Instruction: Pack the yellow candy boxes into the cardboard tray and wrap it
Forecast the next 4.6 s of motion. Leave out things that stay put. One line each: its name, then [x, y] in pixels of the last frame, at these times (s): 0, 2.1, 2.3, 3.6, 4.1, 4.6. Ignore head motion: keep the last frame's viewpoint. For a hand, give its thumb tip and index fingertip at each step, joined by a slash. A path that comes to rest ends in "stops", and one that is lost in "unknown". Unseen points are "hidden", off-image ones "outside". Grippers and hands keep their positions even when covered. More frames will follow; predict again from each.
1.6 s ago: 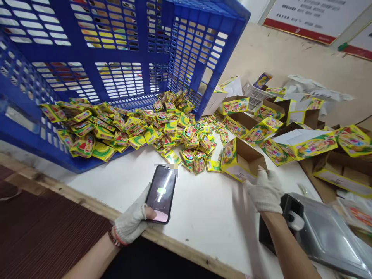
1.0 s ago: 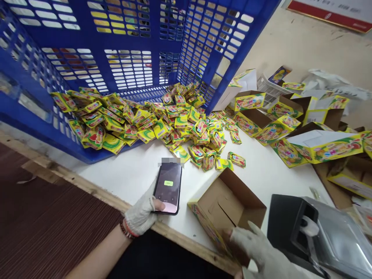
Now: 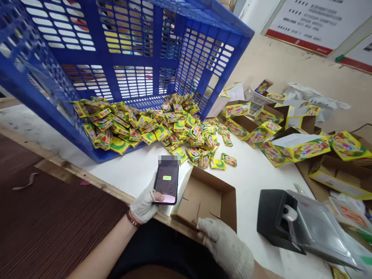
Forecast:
black smartphone: [167, 181] [318, 269] stops
stack of yellow candy boxes: hidden hidden hidden [209, 140] [214, 169] [207, 167]
left hand: [166, 197]/[169, 176] [193, 152]/[190, 151] [204, 154]/[197, 150] [210, 132]/[204, 132] [204, 151]/[197, 152] [206, 157]/[201, 160]

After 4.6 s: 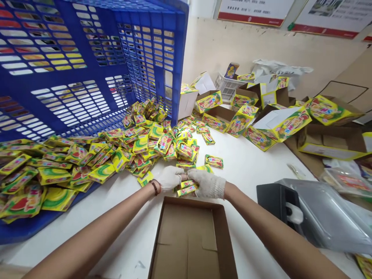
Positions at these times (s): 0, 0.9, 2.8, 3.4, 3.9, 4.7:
stack of yellow candy boxes: [187, 187] [192, 188] hidden outside [170, 276] [173, 255]
left hand: [182, 175]/[178, 180] [184, 176]/[187, 176] [159, 180]/[166, 171] [151, 247]/[156, 218] outside outside

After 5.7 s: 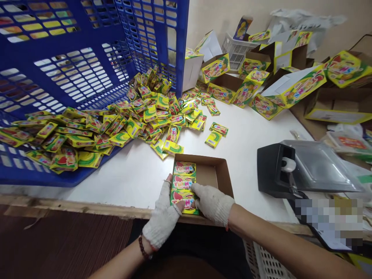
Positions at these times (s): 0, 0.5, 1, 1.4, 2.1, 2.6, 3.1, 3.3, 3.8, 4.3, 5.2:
yellow candy box: [173, 148] [174, 148] [186, 156] [189, 177] [184, 200] [190, 203] [183, 201] stops
yellow candy box: [159, 150] [159, 150] [159, 150] [159, 150] [159, 155] [186, 166] [181, 166] [182, 165] [185, 166] stops
small stack of yellow candy boxes: hidden hidden [173, 135] [173, 135] [173, 135] [173, 135] [173, 134] [174, 135] [186, 137] [233, 160] [204, 179]
yellow candy box: [213, 139] [213, 139] [213, 139] [213, 139] [213, 139] [213, 139] [213, 139] [213, 139] [213, 139] [231, 169] [238, 189]
left hand: [181, 198]/[170, 176] [168, 149]/[173, 147] [186, 163]/[183, 161] [193, 210]/[184, 206] [164, 158]/[162, 153] [196, 229]/[192, 216] [175, 141]/[168, 135] [172, 143]/[170, 135] [186, 140]/[183, 137] [223, 163]/[224, 161] [208, 185]/[207, 184]
right hand: [196, 204]/[193, 195] [192, 194]/[194, 191] [198, 160]/[198, 149] [189, 172]/[184, 174] [188, 160]/[179, 153] [197, 166]/[194, 162] [194, 171]/[191, 172] [197, 162]/[192, 161] [211, 145]/[209, 138] [241, 162]/[234, 151] [242, 195]/[240, 188]

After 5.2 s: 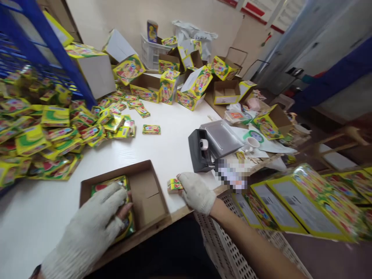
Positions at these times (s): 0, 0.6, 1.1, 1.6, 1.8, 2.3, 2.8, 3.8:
small stack of yellow candy boxes: [116, 203] [143, 215] [147, 223] [143, 220] stops
yellow candy box: hidden hidden hidden hidden hidden [18, 150] [130, 194] [129, 203]
yellow candy box: hidden hidden hidden hidden hidden hidden [53, 160] [102, 166]
left hand: [128, 206]/[132, 203] [127, 257]/[125, 246] [125, 262]/[126, 245] [76, 207]/[84, 191] [72, 191]/[84, 185] [19, 158]/[28, 150] [81, 168]/[74, 153] [65, 177]/[104, 164]
right hand: [179, 189]/[177, 183] [146, 216]/[144, 210] [143, 217]/[137, 218] [136, 198]/[131, 197] [136, 202]/[130, 200] [124, 179]/[121, 177] [139, 183]/[140, 184] unknown

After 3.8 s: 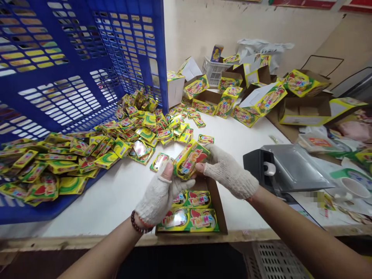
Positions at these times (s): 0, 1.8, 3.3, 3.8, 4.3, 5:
yellow candy box: [191, 160] hidden [180, 181] [181, 180] [183, 184] [197, 180]

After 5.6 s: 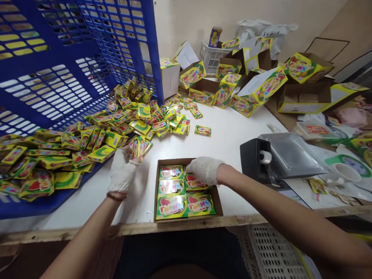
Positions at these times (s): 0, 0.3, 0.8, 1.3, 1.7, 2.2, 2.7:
yellow candy box: [196, 181] [195, 186] stops
yellow candy box: [134, 148] [168, 168] [190, 167] [191, 173] [192, 173] [194, 173] [196, 172]
yellow candy box: hidden [140, 149] [140, 149] [140, 149] [144, 151] [173, 187] [198, 211]
left hand: [142, 156]/[134, 146] [166, 185]/[155, 160] [177, 177]/[197, 162] [177, 183]/[175, 185] [143, 160]/[146, 157] [165, 192]/[170, 170] [185, 222]/[179, 218]
right hand: [196, 177]/[190, 176] [196, 189]/[192, 181] [194, 161]/[191, 160] [198, 173]/[196, 173] [194, 177]/[192, 177] [178, 173]/[173, 166] [196, 201]/[200, 202]

